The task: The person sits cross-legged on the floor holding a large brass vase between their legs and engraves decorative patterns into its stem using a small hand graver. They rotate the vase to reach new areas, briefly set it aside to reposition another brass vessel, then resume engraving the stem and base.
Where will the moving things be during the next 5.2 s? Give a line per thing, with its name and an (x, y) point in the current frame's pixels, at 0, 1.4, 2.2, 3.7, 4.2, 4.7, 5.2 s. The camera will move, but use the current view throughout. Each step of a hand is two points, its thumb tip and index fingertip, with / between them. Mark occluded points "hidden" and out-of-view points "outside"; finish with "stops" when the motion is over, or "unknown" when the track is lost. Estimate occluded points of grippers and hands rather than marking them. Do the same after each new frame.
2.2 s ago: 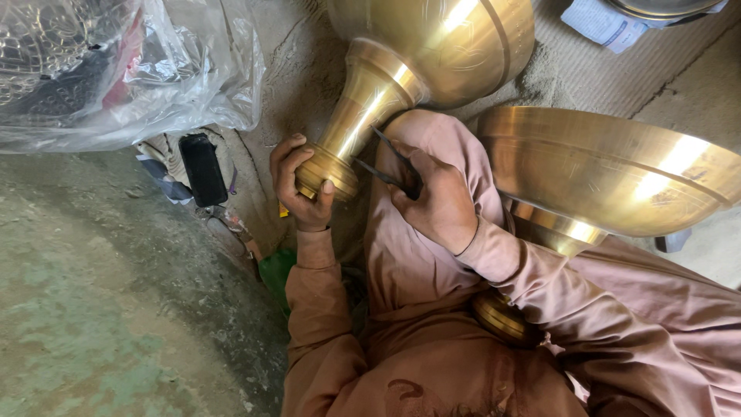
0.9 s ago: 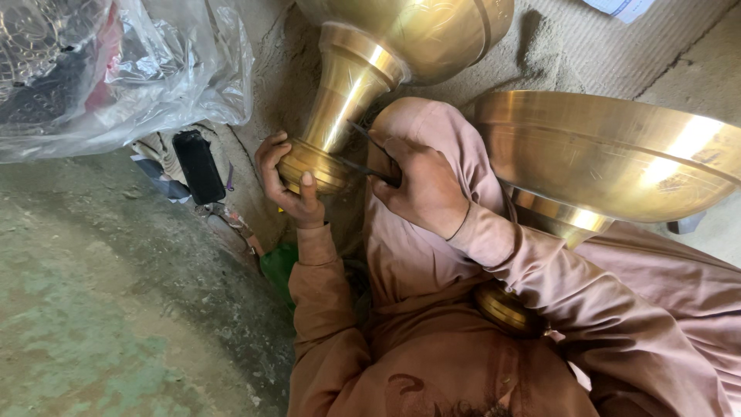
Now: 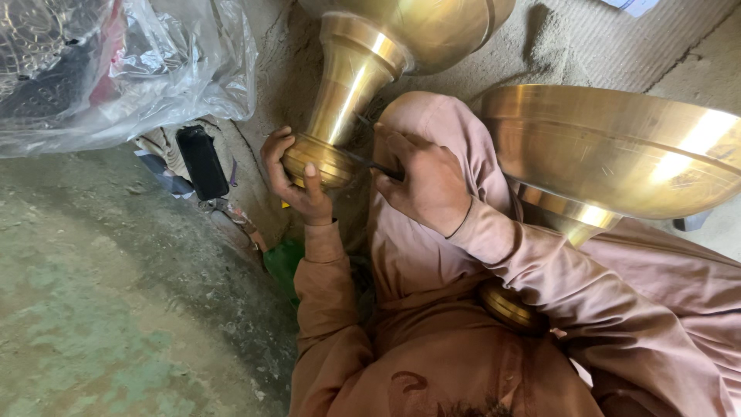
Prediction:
large engraved brass vase: (376, 37) (339, 76) (366, 76) (360, 75) stops
dark metal divider compass: (380, 159) (405, 200) (355, 175) (378, 230) (381, 233) (376, 205) (350, 179)
left hand: (312, 163)/(292, 138) (310, 180)/(320, 166) (337, 180)/(332, 168) (385, 227)/(356, 237) (391, 230)/(355, 242) (340, 200)/(320, 191) (365, 177)/(335, 158)
right hand: (380, 179)/(376, 126) (404, 207)/(401, 167) (375, 189)/(359, 164) (378, 246)/(381, 229) (380, 252)/(378, 229) (395, 230)/(386, 191) (362, 200)/(355, 157)

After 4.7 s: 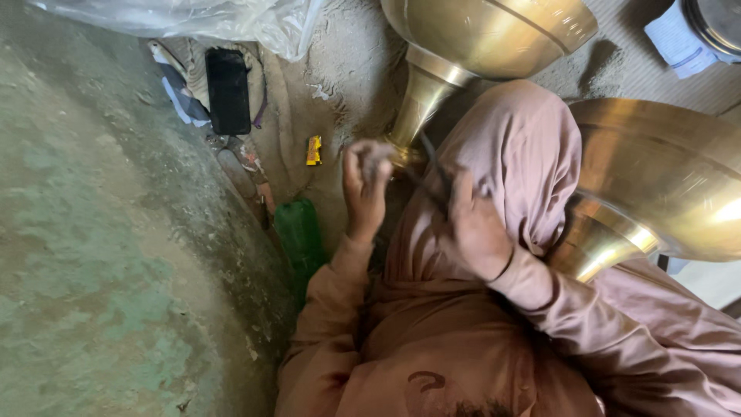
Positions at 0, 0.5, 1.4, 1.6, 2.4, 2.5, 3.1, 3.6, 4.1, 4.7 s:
large engraved brass vase: (463, 44) (463, 42) (462, 36) (462, 37) (462, 37) (462, 37) (462, 37) (463, 38) (463, 36) (449, 34)
dark metal divider compass: (432, 180) (416, 146) (418, 144) (434, 168) (432, 203) (432, 204) (434, 205) (414, 146) (420, 143) (528, 229)
left hand: (401, 164)/(380, 151) (419, 151)/(392, 124) (415, 156)/(388, 121) (399, 168)/(387, 135) (444, 199)/(408, 204) (443, 200)/(404, 205) (445, 201)/(406, 202) (419, 158)/(388, 120) (412, 151)/(391, 122) (416, 155)/(395, 115)
right hand: (444, 209)/(449, 168) (420, 171)/(430, 126) (415, 160)/(430, 117) (418, 182)/(438, 146) (421, 224)/(426, 204) (421, 225)/(428, 206) (423, 225)/(428, 209) (438, 163)/(426, 122) (422, 158)/(430, 116) (441, 190)/(442, 158)

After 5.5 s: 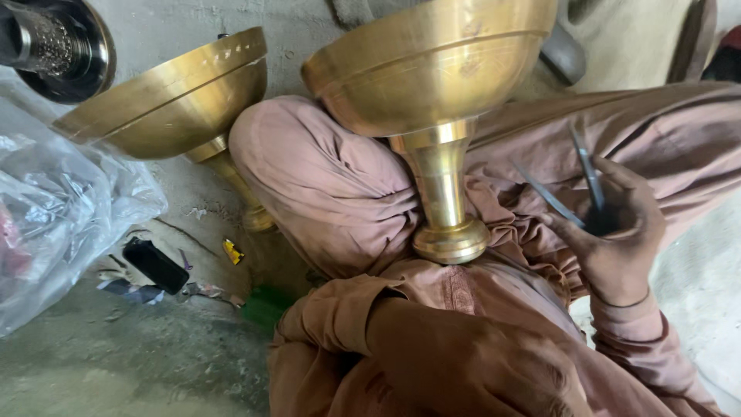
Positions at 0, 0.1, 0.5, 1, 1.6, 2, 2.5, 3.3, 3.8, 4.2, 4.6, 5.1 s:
large brass vase: (431, 93) (431, 93) (428, 100) (432, 100) (432, 102) (431, 102) (433, 104) (431, 96) (443, 99) stops
dark metal divider compass: (582, 197) (570, 204) (517, 225) (473, 226) (470, 223) (467, 219) (477, 222) (493, 230) (516, 239) (508, 236) (502, 228) (498, 218)
left hand: outside/(575, 379) outside/(571, 361) (470, 259)/(438, 168) (474, 242)/(431, 170) (474, 242)/(431, 171) (473, 239)/(427, 172) (472, 240)/(431, 172) (324, 73)/(320, 73) (456, 56)/(441, 13) (469, 54)/(454, 0) (469, 55)/(454, 1) (469, 59)/(451, 8)
right hand: (548, 216)/(595, 162) (538, 218)/(570, 163) (515, 250)/(505, 192) (473, 262)/(468, 198) (486, 236)/(471, 209) (478, 227)/(460, 200) (479, 230)/(473, 203) (479, 256)/(492, 204) (510, 261)/(514, 210) (507, 258)/(502, 207) (500, 253)/(495, 203) (490, 237)/(487, 199)

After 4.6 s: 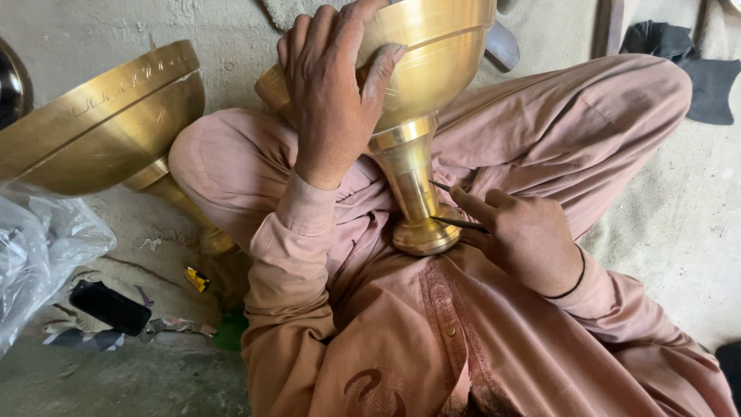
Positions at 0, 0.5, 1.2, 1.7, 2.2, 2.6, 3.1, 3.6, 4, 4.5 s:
large brass vase: (391, 98) (392, 100) (377, 99) (393, 99) (385, 100) (386, 102) (403, 97) (418, 93) stops
left hand: (403, 46)/outside (404, 51)/(379, 2) (301, 87)/(284, 60) (405, 57)/(369, 10) stops
right hand: (465, 239)/(453, 190) (454, 225)/(445, 188) (468, 232)/(457, 186) (476, 231)/(464, 184) (467, 227)/(465, 194) (458, 223)/(443, 184) (470, 225)/(462, 185) (466, 235)/(455, 182) (467, 214)/(449, 184) (443, 208)/(445, 209)

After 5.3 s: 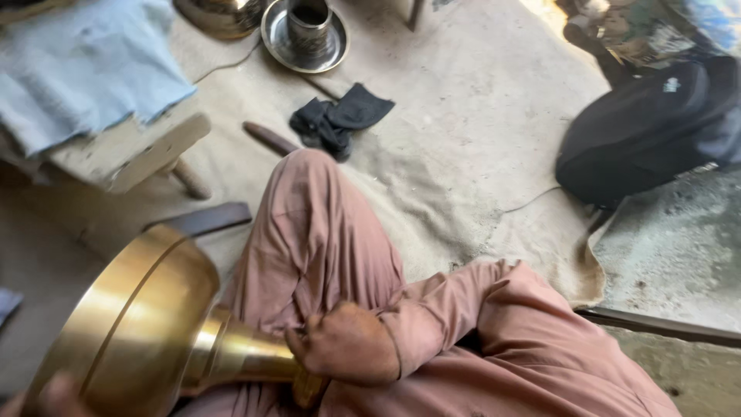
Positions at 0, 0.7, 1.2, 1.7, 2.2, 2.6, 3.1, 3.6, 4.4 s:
large brass vase: (156, 336) (153, 355) (150, 362) (160, 354) (162, 346) (161, 345) (158, 348) (156, 351) (150, 350)
dark metal divider compass: hidden (308, 347) (305, 349) (293, 348) (316, 339) (313, 336) (297, 343) (310, 339) (310, 334)
left hand: (51, 344)/(42, 352) (77, 351)/(62, 364) (83, 347)/(59, 357) (106, 312)/(71, 318) (96, 415)/outside (149, 300)/(67, 304) unknown
right hand: (312, 342)/(287, 322) (323, 360)/(291, 334) (328, 351)/(289, 343) (301, 342)/(278, 339) (333, 358)/(289, 328) (335, 355)/(288, 326) (308, 330)/(279, 337) (326, 360)/(287, 327) (332, 349)/(285, 326)

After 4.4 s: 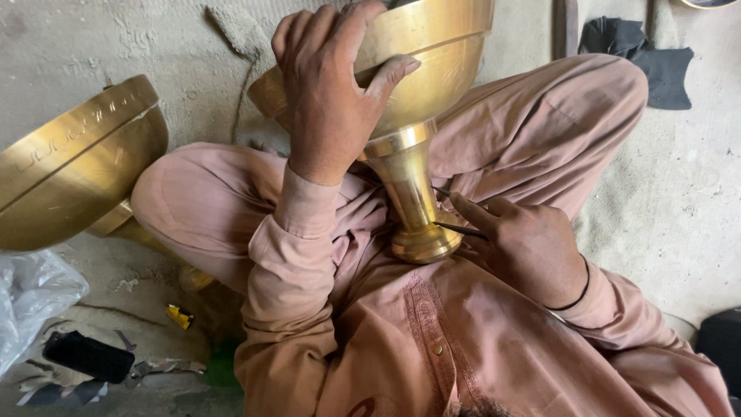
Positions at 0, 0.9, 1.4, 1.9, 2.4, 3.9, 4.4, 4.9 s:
large brass vase: (387, 104) (383, 106) (378, 109) (391, 108) (387, 108) (385, 105) (377, 116) (326, 80)
dark metal divider compass: (463, 220) (461, 217) (467, 225) (461, 220) (452, 218) (458, 219) (681, 116) (614, 145)
left hand: (416, 61)/(377, 5) (376, 71)/(354, 17) (368, 76)/(332, 40) (423, 53)/outside (422, 54)/outside (386, 68)/(353, 12) (384, 65)/(337, 8) outside
right hand: (466, 248)/(452, 194) (455, 235)/(446, 191) (463, 256)/(456, 195) (465, 249)/(446, 194) (459, 236)/(440, 197) (461, 228)/(449, 188) (648, 113)/(703, 93) (538, 141)/(561, 130)

